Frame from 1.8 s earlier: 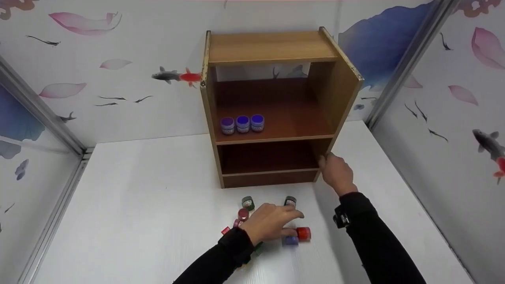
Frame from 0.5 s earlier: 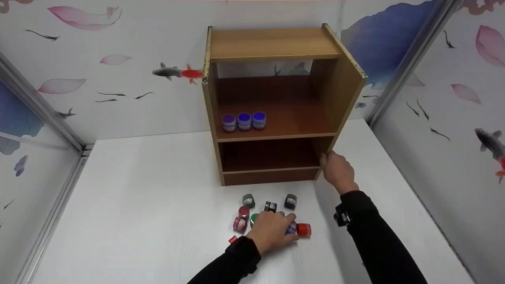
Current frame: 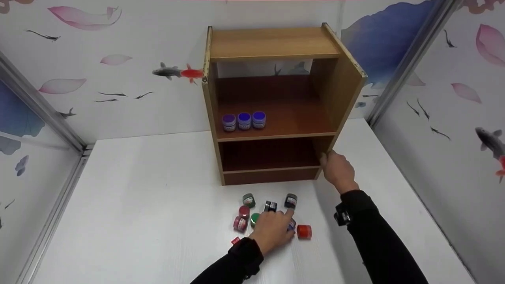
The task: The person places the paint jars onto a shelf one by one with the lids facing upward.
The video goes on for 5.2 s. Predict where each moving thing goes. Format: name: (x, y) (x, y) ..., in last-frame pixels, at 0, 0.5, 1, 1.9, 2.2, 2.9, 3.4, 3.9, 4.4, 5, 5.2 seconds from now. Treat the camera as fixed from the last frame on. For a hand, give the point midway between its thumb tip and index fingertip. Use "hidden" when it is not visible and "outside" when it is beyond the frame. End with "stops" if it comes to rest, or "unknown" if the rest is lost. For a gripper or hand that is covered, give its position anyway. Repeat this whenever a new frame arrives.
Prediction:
light blue paint jar: (291, 225) (290, 220) (291, 217) (291, 217) (290, 213) (289, 205) (289, 198) (290, 187) (290, 168) (286, 138) (284, 129)
left hand: (295, 223) (292, 217) (294, 217) (297, 214) (298, 211) (296, 203) (297, 196) (298, 185) (298, 166) (295, 135) (292, 126)

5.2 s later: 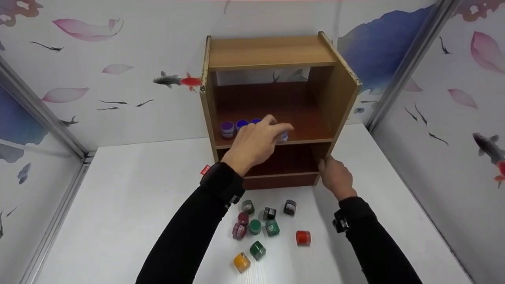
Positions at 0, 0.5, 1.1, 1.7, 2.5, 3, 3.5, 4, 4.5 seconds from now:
light blue paint jar: (282, 136) (275, 129) stops
left hand: (290, 133) (283, 127) (282, 127) (285, 124) (270, 155) (251, 182) (224, 180) (225, 166) (223, 165)
right hand: (325, 165) (325, 164) (325, 165) (325, 164) (325, 163) (326, 164) (326, 165) (325, 166) (320, 188)

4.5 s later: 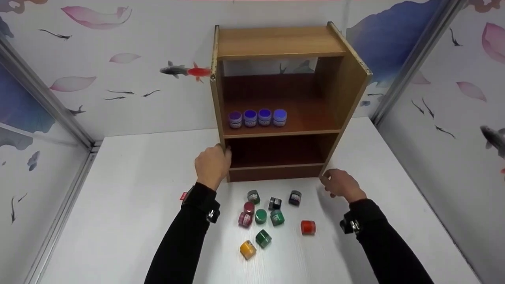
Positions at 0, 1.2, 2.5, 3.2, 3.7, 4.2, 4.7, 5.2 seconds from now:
black paint jar: (295, 198) (295, 198) (294, 200) (294, 200) (297, 196) (298, 189) (299, 176) (298, 163)
right hand: (325, 179) (300, 192) (295, 195) (294, 196) (297, 194) (298, 188) (298, 173) (297, 161)

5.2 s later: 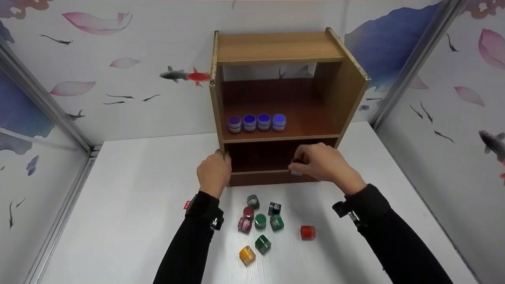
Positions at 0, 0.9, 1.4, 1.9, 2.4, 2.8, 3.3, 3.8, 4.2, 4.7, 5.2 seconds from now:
black paint jar: (297, 167) (297, 145) (297, 131) (296, 122) stops
right hand: (296, 166) (296, 143) (297, 128) (297, 121) (295, 121) (298, 119) (307, 137) (300, 162) (295, 178) (287, 192) (278, 202)

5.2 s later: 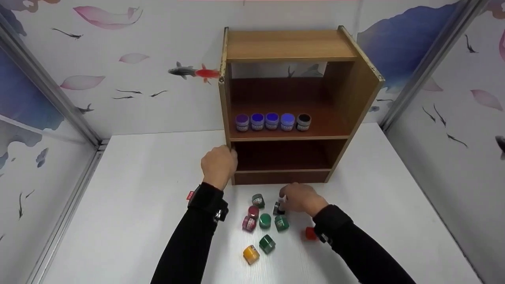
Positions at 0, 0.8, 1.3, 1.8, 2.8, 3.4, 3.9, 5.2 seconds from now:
black paint jar: (279, 208) (278, 208) (280, 206) (287, 204) (292, 201) (299, 192) (304, 183) (324, 127)
right hand: (284, 203) (278, 211) (281, 208) (286, 202) (291, 200) (297, 190) (300, 182) (322, 127)

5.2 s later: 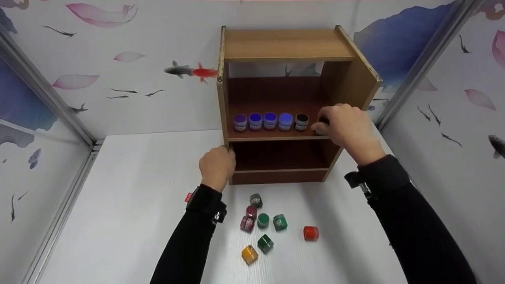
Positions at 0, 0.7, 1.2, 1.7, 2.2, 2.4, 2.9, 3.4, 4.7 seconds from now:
right hand: (320, 127) (317, 122) (320, 120) (320, 119) (323, 116) (325, 123) (315, 157) (298, 191) (290, 211)

